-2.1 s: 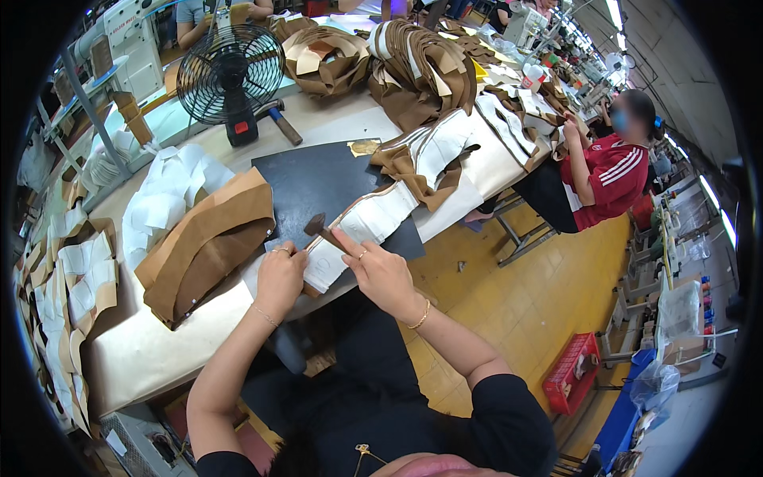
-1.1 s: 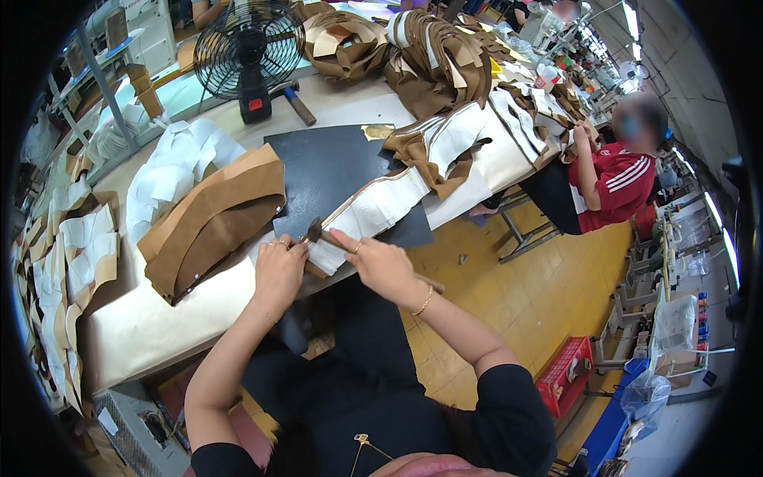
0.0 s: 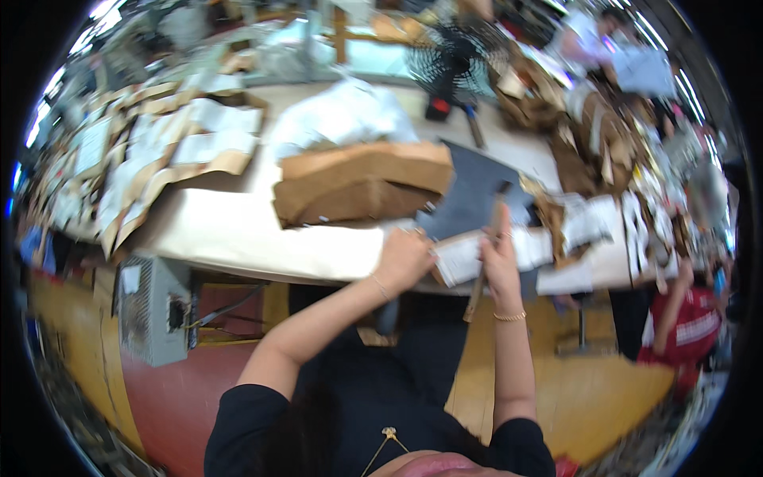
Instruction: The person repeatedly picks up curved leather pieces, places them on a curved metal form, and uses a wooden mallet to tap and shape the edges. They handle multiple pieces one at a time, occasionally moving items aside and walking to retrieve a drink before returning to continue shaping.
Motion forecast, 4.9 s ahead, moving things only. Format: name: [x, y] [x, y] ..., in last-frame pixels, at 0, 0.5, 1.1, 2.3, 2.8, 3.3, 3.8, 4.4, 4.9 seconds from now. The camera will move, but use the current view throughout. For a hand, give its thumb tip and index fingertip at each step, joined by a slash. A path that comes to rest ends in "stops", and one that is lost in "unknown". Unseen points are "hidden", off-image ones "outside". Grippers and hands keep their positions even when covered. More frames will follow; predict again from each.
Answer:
wooden-handled hammer: [491, 236] [462, 202] [477, 199] stops
small white fabric patch: [130, 279] [130, 279] [130, 279] hidden hidden hidden [86, 260] [262, 218] [426, 277]
left hand: [435, 259]/[423, 255] [437, 245]/[426, 248] [154, 258]/[152, 256] [129, 271]/[127, 272] [118, 284]/[117, 287] [91, 290]/[91, 293] [96, 269]/[93, 262] [267, 215]/[260, 201] [401, 279]/[401, 240]
right hand: [480, 240]/[500, 206] [473, 199]/[475, 186] [362, 281]/[360, 265] [368, 280]/[366, 274] [370, 280]/[368, 274] [368, 279]/[366, 274] [364, 279]/[362, 275] [366, 270]/[369, 251] [435, 268]/[442, 261]

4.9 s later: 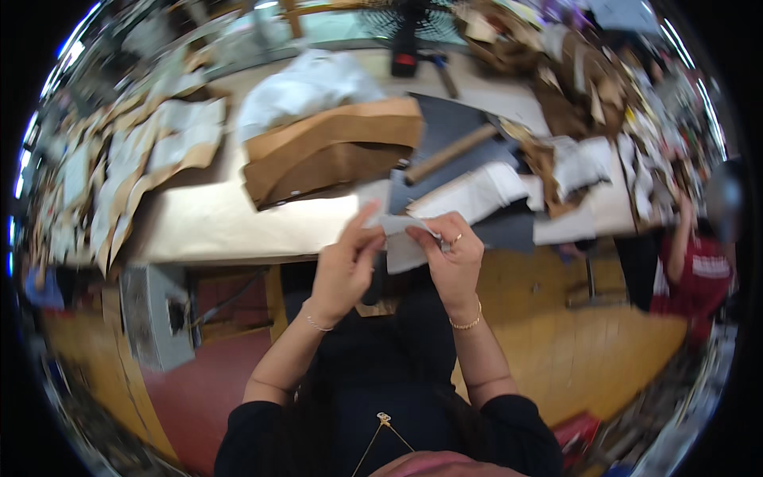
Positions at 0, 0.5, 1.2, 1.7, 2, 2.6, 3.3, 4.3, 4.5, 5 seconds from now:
brown leather piece with white lining: [472, 197] [472, 197] [462, 229] [475, 201] [481, 204] [464, 211] [462, 211] [470, 222] [457, 222] [458, 220]
small white fabric patch: [403, 241] [557, 274] [558, 258] [477, 256] [481, 256] [471, 254] [470, 258] [469, 258] [459, 259] [462, 263]
left hand: [381, 247]/[375, 204] [511, 196]/[524, 205] [451, 205]/[468, 204] [467, 229]/[476, 223] [470, 232]/[474, 232] [434, 222]/[463, 235] [444, 228]/[463, 239] [459, 248]/[464, 235] [445, 250]/[449, 235] [452, 258]/[455, 243]
right hand: [415, 231]/[423, 222] [560, 256]/[577, 247] [546, 250]/[549, 240] [482, 238]/[488, 228] [482, 238]/[489, 229] [471, 248]/[478, 246] [471, 251]/[478, 247] [508, 246]/[496, 250] [485, 244]/[475, 251] [484, 248]/[477, 254]

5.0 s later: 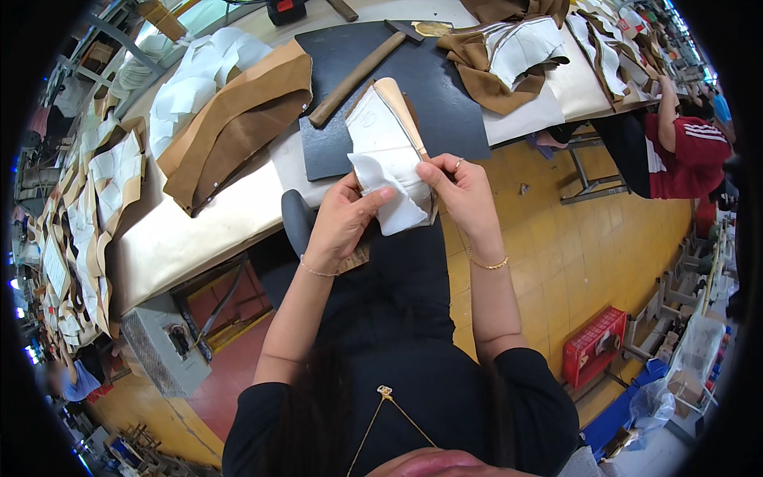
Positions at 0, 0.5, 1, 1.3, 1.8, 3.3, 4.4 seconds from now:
wooden-handled hammer: [361, 74] [361, 74] [361, 74] [361, 74] [361, 74] [361, 74] [447, 103]
brown leather piece with white lining: [389, 141] [391, 148] [392, 153] [446, 273] [357, 195] [311, 209] [300, 209]
small white fabric patch: [392, 191] [399, 199] [399, 202] [404, 287] [292, 228] hidden hidden
left hand: [385, 187]/[387, 169] [397, 183]/[391, 169] [400, 196]/[396, 173] [421, 289]/[408, 268] [307, 195]/[295, 184] [324, 272]/[295, 229] [323, 226]/[285, 215]
right hand: [419, 164]/[417, 172] [428, 164]/[423, 181] [419, 198]/[455, 165] [415, 180]/[404, 223] [512, 105]/[441, 68] [351, 228]/[339, 206] [435, 77]/[443, 55]

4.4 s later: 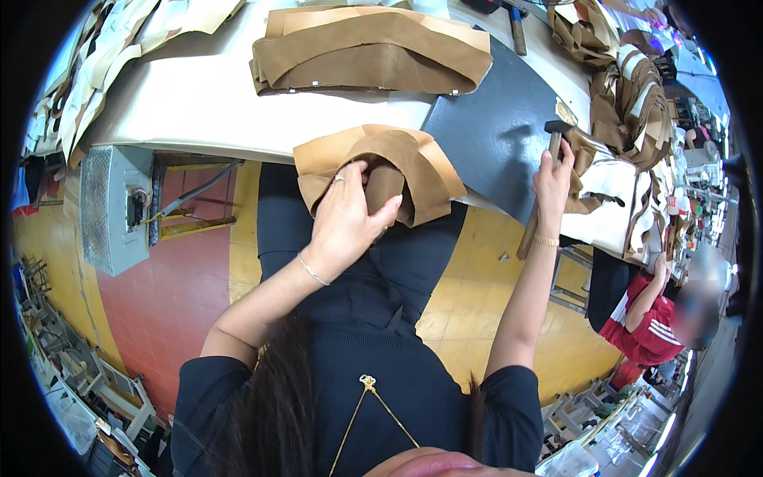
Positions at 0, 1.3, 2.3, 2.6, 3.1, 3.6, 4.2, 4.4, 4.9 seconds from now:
wooden-handled hammer: [545, 179] [454, 223] [427, 256] [434, 256] [453, 203] [532, 172] stops
left hand: [394, 200]/[361, 163] [396, 219]/[363, 178] [394, 210]/[364, 172] [395, 209]/[365, 172] [396, 210]/[365, 172] [406, 203]/[393, 164] [391, 219]/[375, 171] [392, 218]/[376, 173] [359, 251]/[362, 213]
right hand: [547, 151]/[561, 140] [437, 220]/[431, 182] [411, 247]/[401, 225] [414, 242]/[411, 219] [437, 197]/[438, 167] [476, 175]/[472, 144] [398, 229]/[415, 171] [400, 227]/[419, 173] [401, 244]/[389, 223]

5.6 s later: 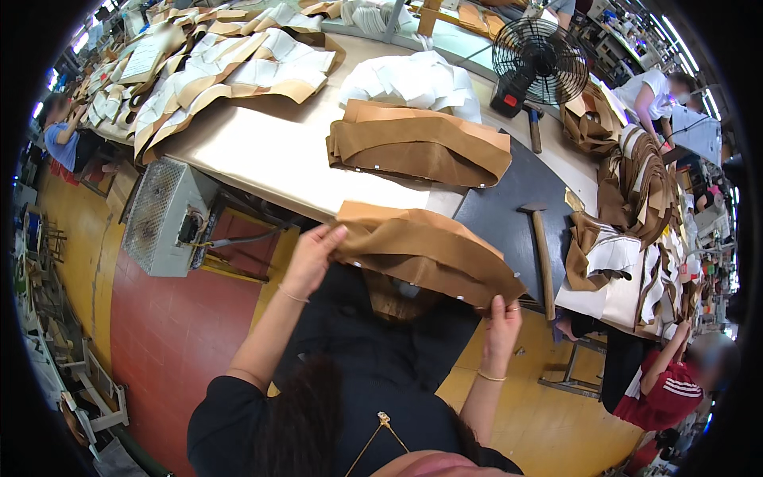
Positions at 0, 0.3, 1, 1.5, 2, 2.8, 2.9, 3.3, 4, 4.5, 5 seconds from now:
brown leather piece with white lining: [427, 253] [438, 170] [419, 139] stops
left hand: [342, 228]/[351, 228] [331, 139]/[336, 144] [319, 177]/[308, 161] [355, 228]/[303, 185] [362, 224]/[318, 177] [274, 363]/[264, 351] [253, 422]/[252, 417] outside [251, 465]/[249, 459] [203, 438]/[203, 433] [159, 416]/[159, 413]
right hand: [498, 296]/[498, 285] [541, 216]/[535, 210] [491, 228]/[505, 217] [471, 233]/[479, 218] [464, 233]/[476, 209] [478, 218]/[484, 199] [484, 228]/[490, 212] [409, 384]/[413, 375] [325, 401]/[337, 401] [171, 357]/[176, 352] [171, 365]/[178, 361]

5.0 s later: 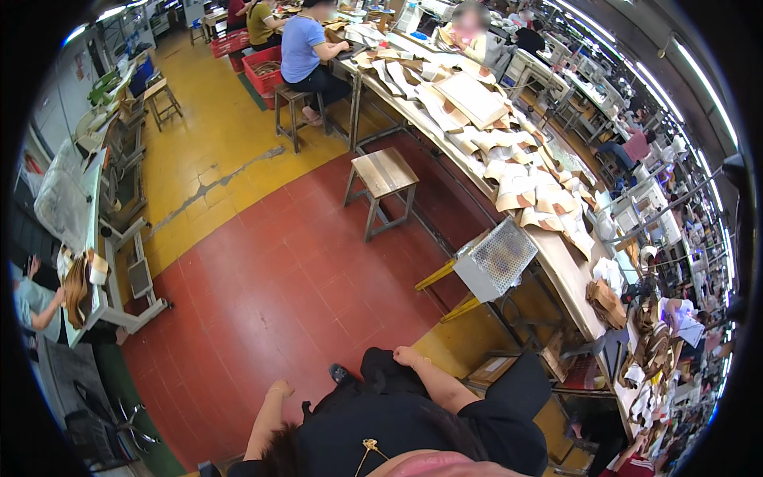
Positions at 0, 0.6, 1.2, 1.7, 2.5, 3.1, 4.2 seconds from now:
left hand: [296, 389]/[287, 384] [285, 322]/[283, 328] [242, 224]/[242, 224] [232, 152]/[228, 151] [177, 123]/[177, 123] [174, 98]/[173, 97] [163, 76]/[162, 76]
right hand: [392, 354]/[393, 353] [358, 247]/[358, 247] [361, 217]/[366, 223] [287, 144]/[288, 144] [215, 68]/[214, 72] [210, 51]/[214, 53] [198, 35]/[198, 36]

